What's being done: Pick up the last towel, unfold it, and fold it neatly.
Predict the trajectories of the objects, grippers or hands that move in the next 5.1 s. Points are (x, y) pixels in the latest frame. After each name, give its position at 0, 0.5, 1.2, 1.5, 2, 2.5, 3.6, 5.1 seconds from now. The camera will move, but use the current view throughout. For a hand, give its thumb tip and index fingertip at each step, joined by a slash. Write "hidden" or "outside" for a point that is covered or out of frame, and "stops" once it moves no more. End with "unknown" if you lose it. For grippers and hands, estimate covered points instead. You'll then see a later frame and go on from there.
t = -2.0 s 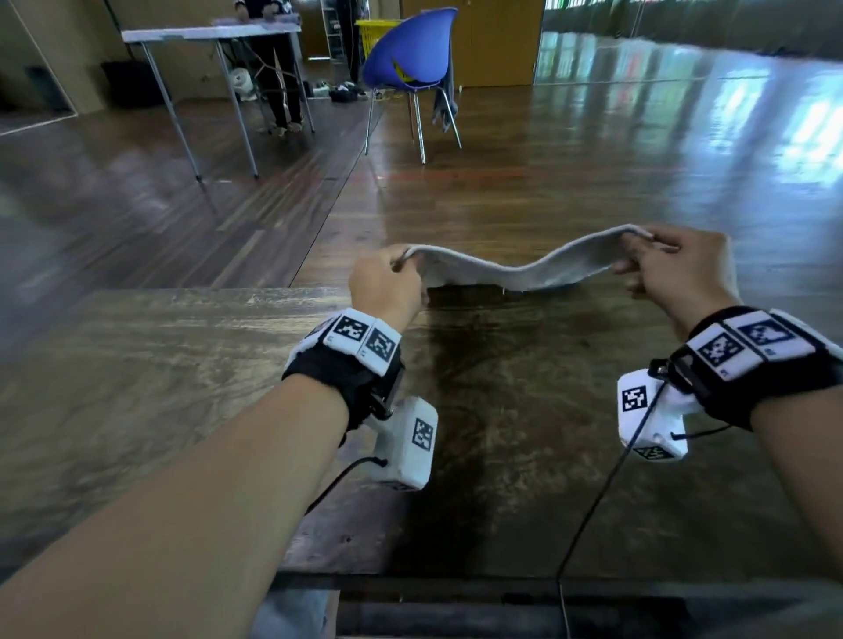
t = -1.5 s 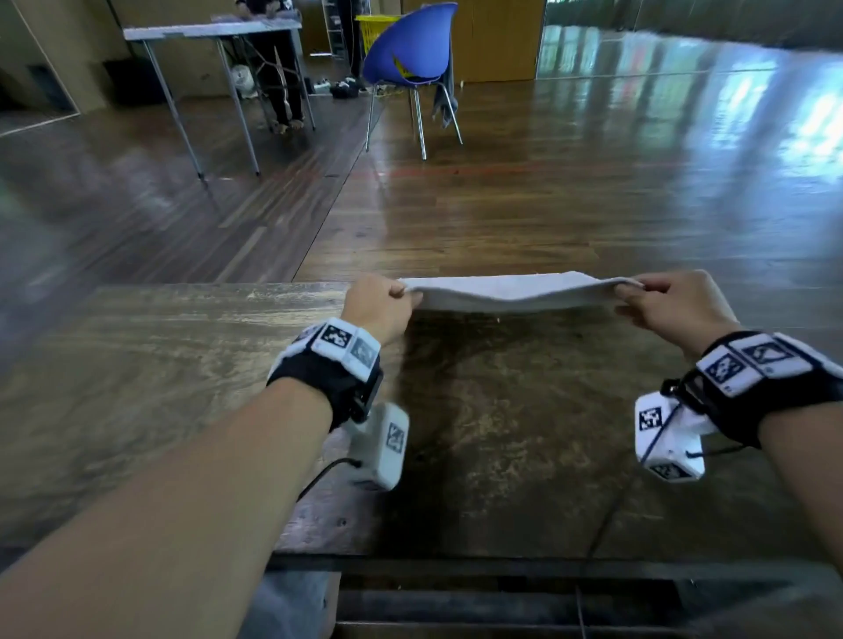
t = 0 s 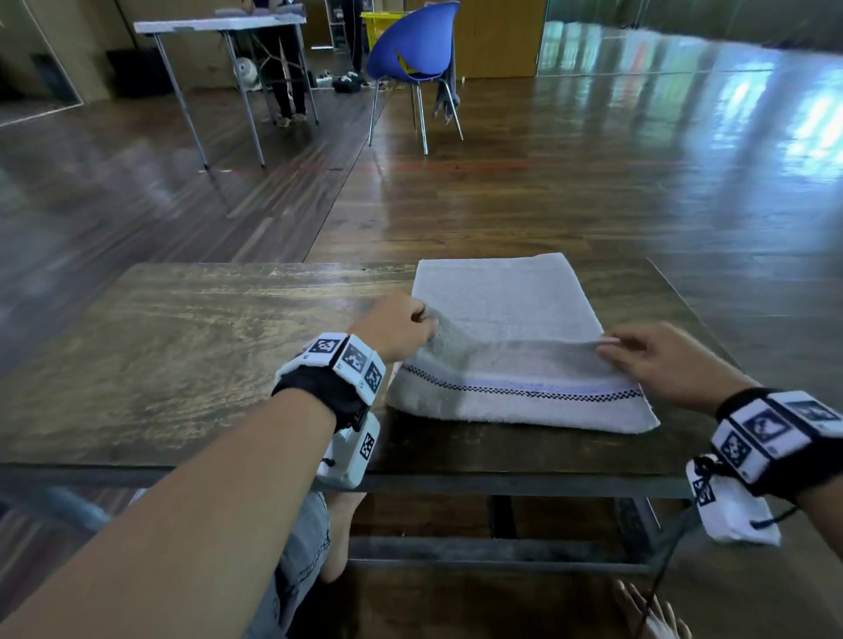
white towel with checkered stripe: (511, 345) (505, 369) (484, 352) (499, 366) (488, 366) (495, 357) (515, 415) (508, 375)
left hand: (431, 324)/(419, 336) (448, 358)/(441, 350) (543, 393)/(533, 377) (514, 403)/(511, 379) (419, 393)/(402, 377) (415, 359)/(409, 357) (426, 338)/(413, 345) (446, 303)/(438, 305)
right hand: (596, 350)/(601, 367) (587, 356)/(602, 373) (584, 321)/(587, 302) (554, 349)/(554, 350) (556, 374)/(575, 369) (572, 362)/(572, 368) (593, 328)/(597, 338) (608, 300)/(609, 299)

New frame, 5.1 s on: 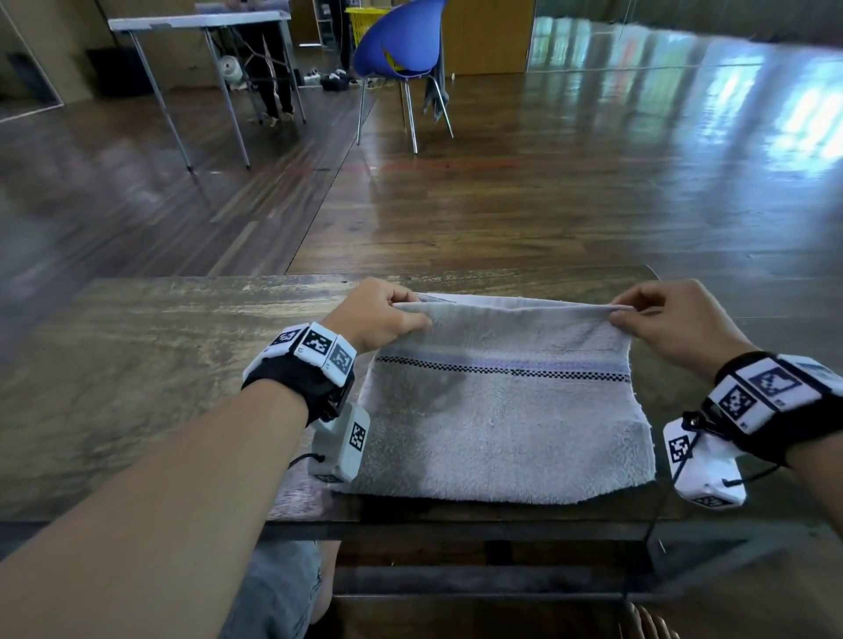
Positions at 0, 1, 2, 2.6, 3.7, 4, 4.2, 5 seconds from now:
white towel with checkered stripe: (501, 402) (510, 401) (511, 349) (524, 361) (533, 412) (555, 258) (530, 334) (523, 348)
left hand: (430, 324)/(422, 325) (435, 298)/(433, 300) (393, 241)/(395, 235) (401, 382)/(400, 372) (425, 342)/(423, 341) (419, 249)/(419, 237) (407, 339)/(414, 328) (397, 346)/(376, 345)
right hand: (609, 317)/(609, 316) (614, 321)/(615, 323) (650, 245)/(658, 245) (675, 417)/(681, 414) (636, 371)/(648, 377) (706, 266)/(710, 252) (681, 370)/(656, 358) (652, 365)/(687, 392)

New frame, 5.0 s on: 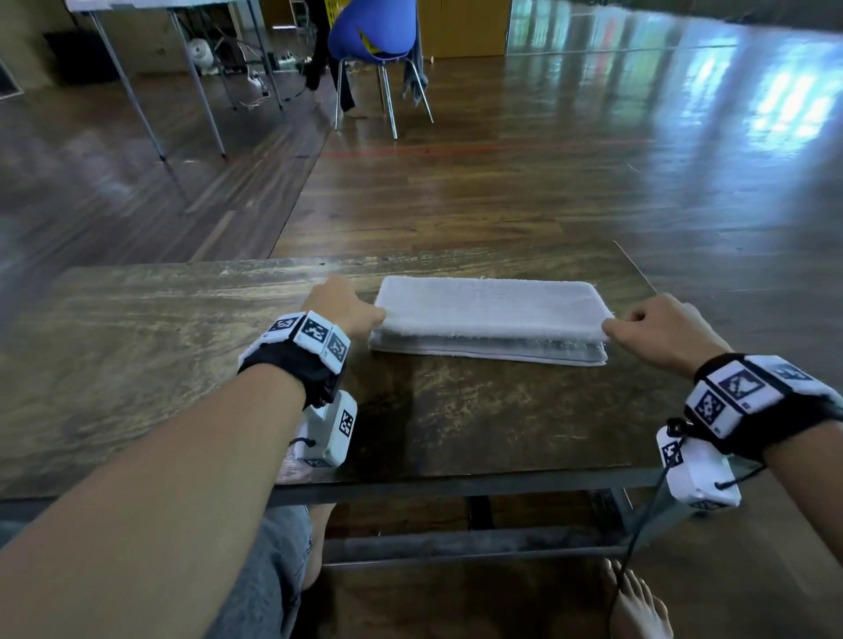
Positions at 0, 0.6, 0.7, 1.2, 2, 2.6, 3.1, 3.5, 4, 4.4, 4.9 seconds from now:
white towel with checkered stripe: (491, 318) (507, 365) (507, 366) (499, 362) (489, 365) (490, 352) (502, 353) (510, 327) (500, 379) (505, 366) (497, 373)
left hand: (373, 321)/(352, 319) (465, 348)/(435, 360) (483, 348)/(470, 344) (503, 380)/(490, 330) (459, 381)/(424, 324) (415, 383)/(443, 369) (436, 380)/(452, 381) (467, 291)/(439, 312) (463, 329)/(444, 349) (463, 321)/(444, 333) (457, 304)/(456, 292)
right hand: (611, 329)/(640, 351) (549, 352)/(571, 376) (531, 344)/(535, 347) (510, 393)/(512, 338) (516, 376)/(545, 326) (560, 428)/(517, 363) (577, 451)/(529, 370) (543, 386)/(535, 369) (550, 352)/(543, 360) (550, 336)/(553, 350) (544, 360)/(567, 369)

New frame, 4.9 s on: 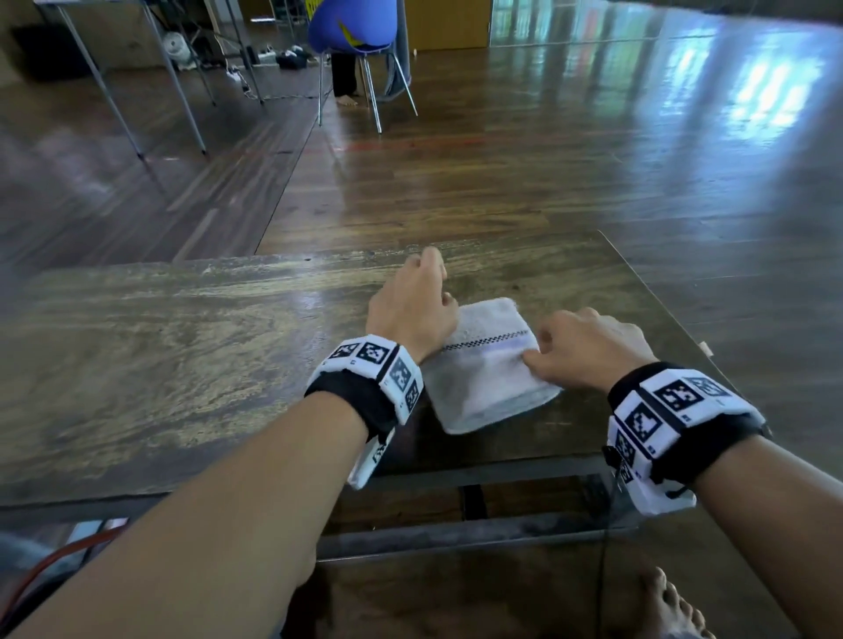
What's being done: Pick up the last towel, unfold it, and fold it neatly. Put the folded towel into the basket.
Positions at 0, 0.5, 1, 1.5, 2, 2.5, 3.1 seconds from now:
white towel with checkered stripe: (485, 364) (471, 362) (462, 360) (470, 299) outside outside outside
left hand: (444, 296)/(442, 284) (465, 355)/(454, 321) (449, 339)/(412, 311) (457, 275)/(438, 263) outside outside outside
right hand: (531, 350)/(554, 357) (473, 370)/(468, 330) (466, 364)/(496, 318) (489, 271)/(505, 288) (0, 342)/(5, 195) outside outside

